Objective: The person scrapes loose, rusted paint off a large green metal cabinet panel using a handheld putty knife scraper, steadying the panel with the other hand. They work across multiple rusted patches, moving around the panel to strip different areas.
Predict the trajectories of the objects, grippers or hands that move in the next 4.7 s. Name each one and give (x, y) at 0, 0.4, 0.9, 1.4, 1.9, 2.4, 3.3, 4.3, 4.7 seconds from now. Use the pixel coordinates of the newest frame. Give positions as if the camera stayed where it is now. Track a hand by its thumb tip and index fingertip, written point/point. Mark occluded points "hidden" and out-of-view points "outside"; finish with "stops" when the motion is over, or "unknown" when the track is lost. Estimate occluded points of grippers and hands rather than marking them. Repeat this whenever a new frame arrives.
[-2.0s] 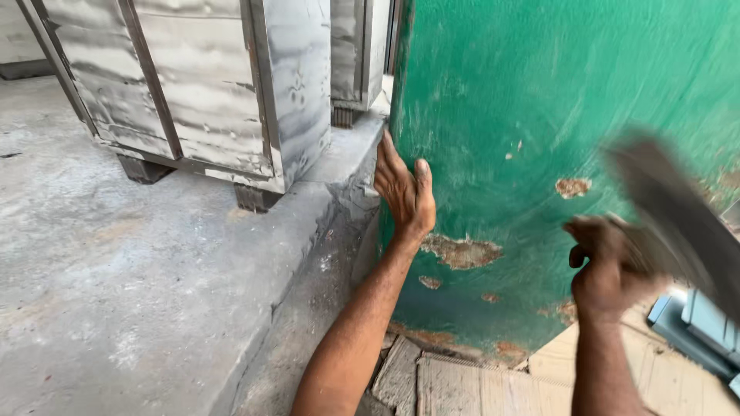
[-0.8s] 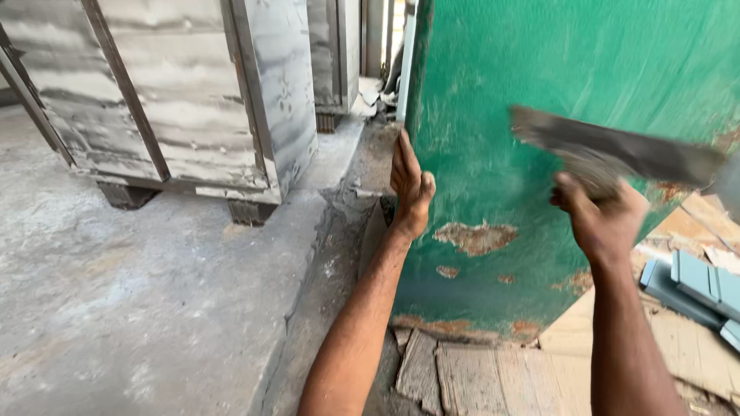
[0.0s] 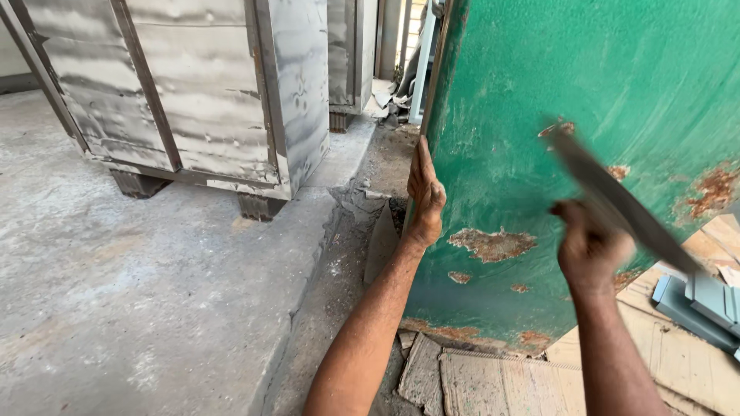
wide metal putty knife scraper: (613, 210) (580, 210) (601, 242) (592, 233) (579, 190) (628, 262) (596, 214) (682, 238) (534, 181)
left hand: (437, 188)/(421, 140) (406, 181)/(403, 137) (385, 270)/(402, 254) (378, 269)/(402, 254) (386, 247)/(398, 230) (401, 222)/(395, 203) (421, 220)/(406, 201) (432, 225)/(402, 204) (457, 251)/(406, 206)
right hand: (568, 206)/(565, 212) (547, 209)/(534, 205) (551, 207)/(542, 195) (517, 206)/(518, 200) (539, 207)/(536, 203) (558, 214)/(556, 206) (544, 216)/(543, 210) (606, 234)/(605, 226) (550, 208)/(549, 204)

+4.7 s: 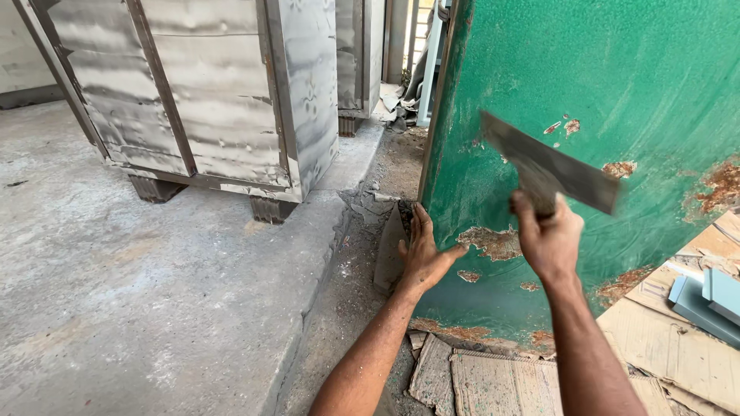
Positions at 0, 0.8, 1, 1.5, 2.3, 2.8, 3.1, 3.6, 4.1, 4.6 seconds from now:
wide metal putty knife scraper: (541, 176) (569, 149) (600, 162) (636, 228) (678, 186) (709, 160) (686, 148) (691, 67) (624, 67) (556, 135)
left hand: (466, 248)/(415, 205) (466, 252)/(418, 206) (467, 252)/(419, 205) (447, 210)/(431, 195) (442, 203)/(424, 196) (442, 205)/(424, 196) (439, 206)/(422, 196) (441, 209)/(426, 198) (443, 213)/(428, 202) (444, 215)/(430, 204)
right hand: (557, 202)/(556, 198) (554, 171)/(557, 165) (573, 172)/(570, 162) (574, 165)/(561, 165) (578, 146)/(579, 139) (606, 129)/(599, 130) (580, 130)/(577, 136) (639, 82)/(624, 92) (592, 102)/(604, 92) (589, 147)/(607, 130)

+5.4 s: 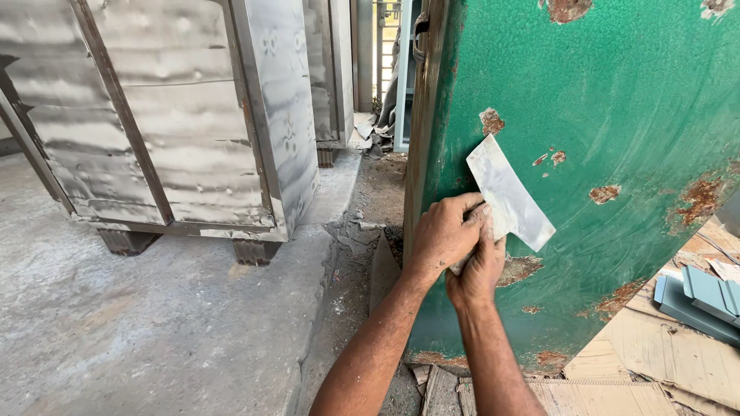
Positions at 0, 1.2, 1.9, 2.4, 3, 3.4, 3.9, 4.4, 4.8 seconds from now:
wide metal putty knife scraper: (499, 206) (531, 154) (567, 180) (581, 137) (507, 198) (535, 180) (564, 218) (514, 258) (514, 243)
left hand: (485, 211)/(483, 204) (512, 162)/(511, 156) (517, 243)/(505, 231) (376, 227)/(359, 212) (366, 240)/(361, 223) (360, 248)/(361, 233) (452, 277)/(453, 267) (502, 269)/(506, 279) (511, 257)/(518, 279)
right hand: (494, 218)/(491, 204) (523, 173)/(523, 158) (656, 174)/(666, 166) (596, 140)/(614, 138) (590, 161)/(610, 158) (575, 190)/(592, 191) (609, 259)/(620, 256) (528, 307)/(530, 301) (553, 280)/(557, 280)

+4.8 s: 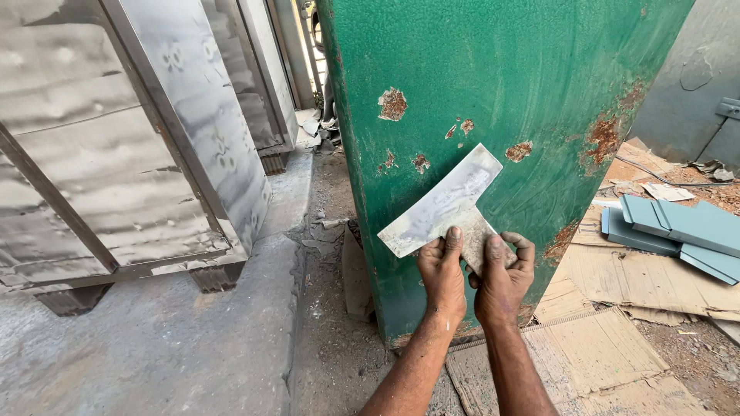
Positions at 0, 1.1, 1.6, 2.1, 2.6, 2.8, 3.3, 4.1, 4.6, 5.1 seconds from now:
wide metal putty knife scraper: (456, 215) (504, 204) (542, 156) (537, 142) (467, 223) (458, 244) (463, 186) (511, 212) (444, 219) (503, 217)
left hand: (454, 230)/(466, 249) (495, 227)/(521, 224) (527, 299)/(555, 315) (512, 338)/(530, 349) (464, 256)/(460, 258) (456, 237)/(440, 262) (458, 188)/(446, 202) (499, 250)/(510, 258) (462, 291)/(465, 295) (440, 268)/(445, 259)
right hand: (498, 242)/(503, 241) (559, 211)/(568, 210) (583, 128)/(585, 126) (542, 151)/(550, 147) (509, 251)/(505, 250) (444, 264)/(447, 250) (460, 208)/(448, 196) (551, 246)/(553, 239) (481, 199)/(488, 193) (494, 260)/(500, 259)

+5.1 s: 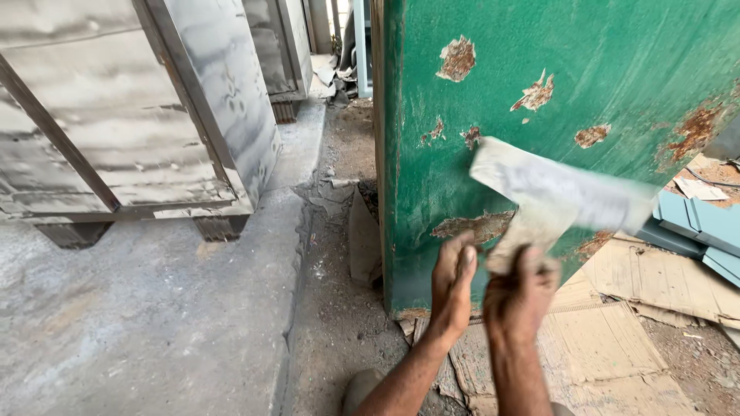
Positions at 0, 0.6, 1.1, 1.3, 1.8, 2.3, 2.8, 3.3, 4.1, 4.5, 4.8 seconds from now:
wide metal putty knife scraper: (546, 206) (490, 207) (512, 179) (550, 149) (542, 185) (542, 120) (494, 103) (451, 147) (540, 156) (466, 231) (483, 249)
left hand: (468, 253)/(471, 242) (478, 211)/(473, 203) (494, 186)/(494, 182) (516, 167)/(522, 167) (532, 266)/(542, 271) (521, 296)/(523, 303) (437, 270)/(454, 269) (398, 264)/(419, 253) (426, 261)/(441, 248) (459, 248)/(464, 255) (471, 249)/(465, 265)
right hand: (528, 251)/(533, 250) (475, 228)/(482, 209) (499, 205)/(504, 183) (526, 212)/(542, 182) (598, 174)/(614, 152) (503, 121)/(508, 105) (521, 92)/(506, 87) (457, 105)/(468, 102) (583, 167)/(595, 152) (463, 267)/(470, 255) (472, 265)/(471, 256)

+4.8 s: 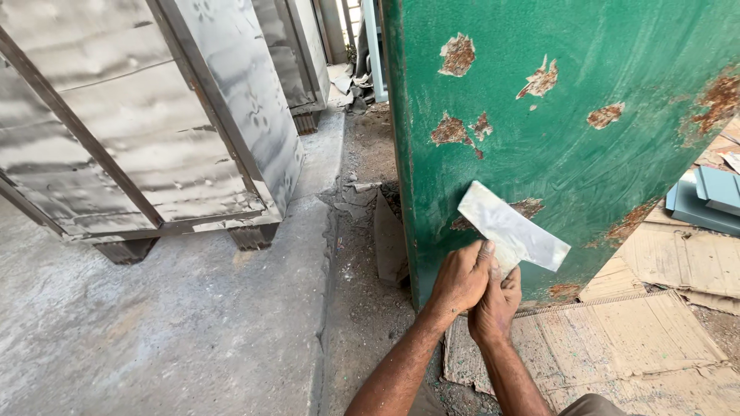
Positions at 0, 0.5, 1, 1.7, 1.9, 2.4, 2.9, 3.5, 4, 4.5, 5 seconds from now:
wide metal putty knife scraper: (506, 240) (505, 201) (513, 192) (530, 183) (557, 109) (561, 171) (538, 157) (523, 147) (493, 175) (596, 137) (551, 141)
left hand: (493, 241)/(489, 258) (490, 208)/(483, 228) (505, 194)/(496, 212) (522, 173)/(522, 179) (536, 141)/(538, 151) (543, 186)/(550, 199) (521, 169)/(526, 175) (508, 161)/(513, 166) (472, 189)/(493, 193) (568, 259)/(596, 272) (569, 361)/(581, 353)
right hand: (497, 258)/(496, 248) (493, 238)/(492, 219) (511, 218)/(509, 202) (527, 190)/(526, 170) (546, 164)/(542, 148) (559, 202)/(557, 191) (536, 182)/(534, 172) (524, 175)/(521, 164) (515, 226)/(525, 193) (630, 130)/(632, 123) (570, 141)/(581, 133)

